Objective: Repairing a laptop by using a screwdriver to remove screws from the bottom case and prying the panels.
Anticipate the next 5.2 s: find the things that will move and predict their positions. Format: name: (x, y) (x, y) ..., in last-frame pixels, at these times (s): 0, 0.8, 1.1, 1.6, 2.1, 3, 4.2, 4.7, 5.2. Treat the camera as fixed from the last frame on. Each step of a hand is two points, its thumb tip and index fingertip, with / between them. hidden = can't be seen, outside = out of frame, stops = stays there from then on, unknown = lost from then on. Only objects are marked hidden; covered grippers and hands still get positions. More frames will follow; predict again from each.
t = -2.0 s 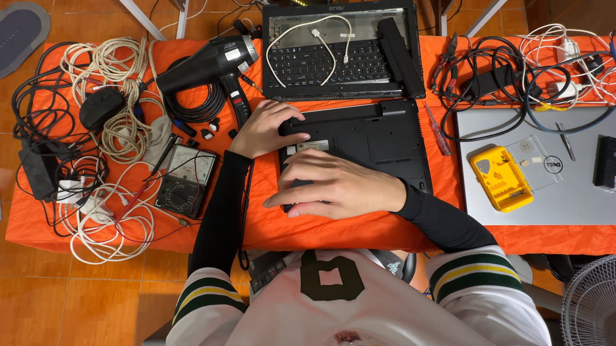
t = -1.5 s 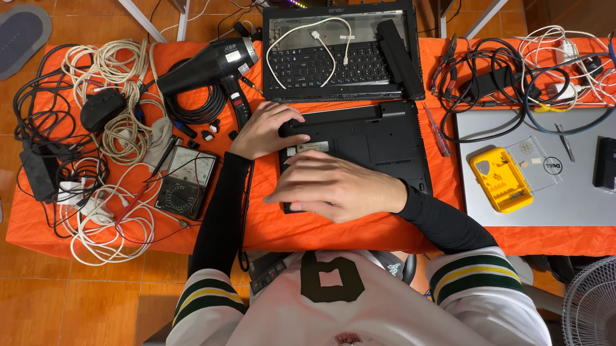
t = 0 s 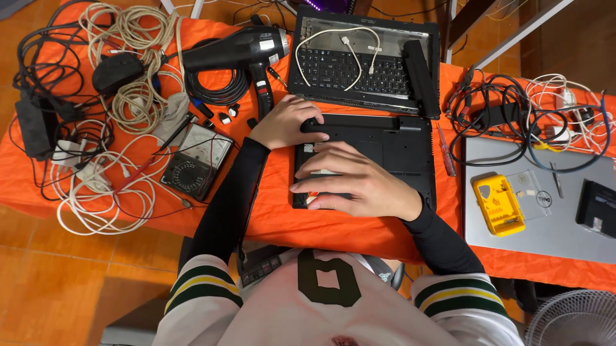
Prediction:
small orange and red screwdriver: (313, 195) (318, 194) (320, 194) (325, 189) hidden hidden hidden hidden hidden
right hand: (314, 207)/(297, 187) (315, 205)/(302, 192) (320, 201)/(303, 187) (322, 200)/(306, 183) (322, 201)/(307, 185) (322, 213)/(306, 198) stops

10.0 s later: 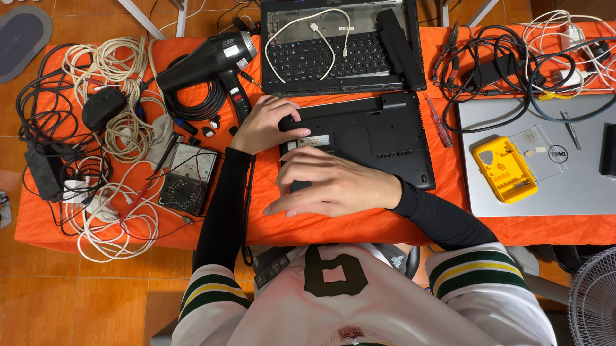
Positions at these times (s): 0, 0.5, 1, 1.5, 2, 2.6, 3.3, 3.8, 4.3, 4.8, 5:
right hand: (291, 217)/(271, 209) (291, 212)/(268, 208) (289, 214)/(269, 201) (289, 208)/(268, 197) (290, 207)/(267, 197) (290, 212)/(270, 203) (291, 207)/(271, 201) (290, 209)/(270, 202) (290, 210)/(268, 203) (290, 216)/(270, 209) (294, 217)/(275, 210)

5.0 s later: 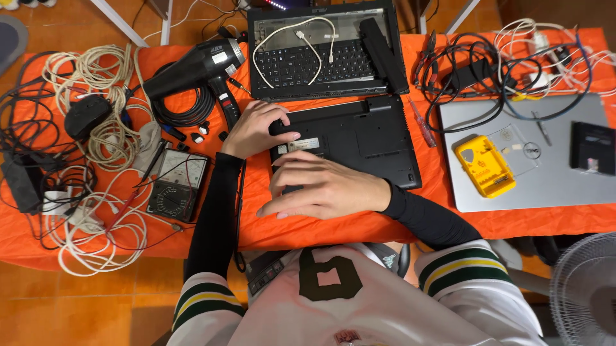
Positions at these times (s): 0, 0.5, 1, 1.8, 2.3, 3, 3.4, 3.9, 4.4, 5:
left hand: (297, 138)/(284, 125) (304, 140)/(291, 128) (303, 146)/(290, 130) (288, 142)/(275, 129) (291, 141)/(278, 128) (291, 144)/(279, 131) (292, 143)/(280, 131) (243, 121)/(251, 102) (182, 201)/(181, 171) (248, 98)/(239, 95)
right hand: (284, 218)/(265, 211) (289, 211)/(270, 203) (291, 208)/(267, 209) (277, 217)/(252, 207) (284, 212)/(258, 207) (283, 213)/(255, 210) (282, 218)/(258, 215) (286, 211)/(251, 211) (278, 202)/(237, 206) (273, 222)/(250, 216)

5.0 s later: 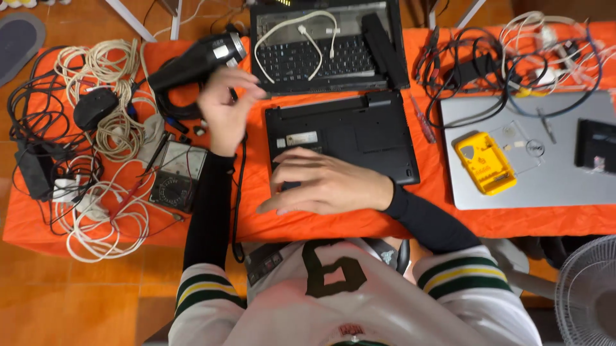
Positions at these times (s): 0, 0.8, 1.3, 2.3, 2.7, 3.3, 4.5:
small orange and red screwdriver: hidden (312, 177) (299, 183) (302, 186) (308, 187) hidden hidden
left hand: (260, 93)/(251, 90) (316, 112)/(310, 110) (325, 145)/(330, 115) (308, 149)/(312, 122) stops
right hand: (284, 218)/(261, 212) (311, 182)/(309, 166) (307, 197)/(300, 175) (304, 193)/(288, 181) (306, 195)/(289, 183) stops

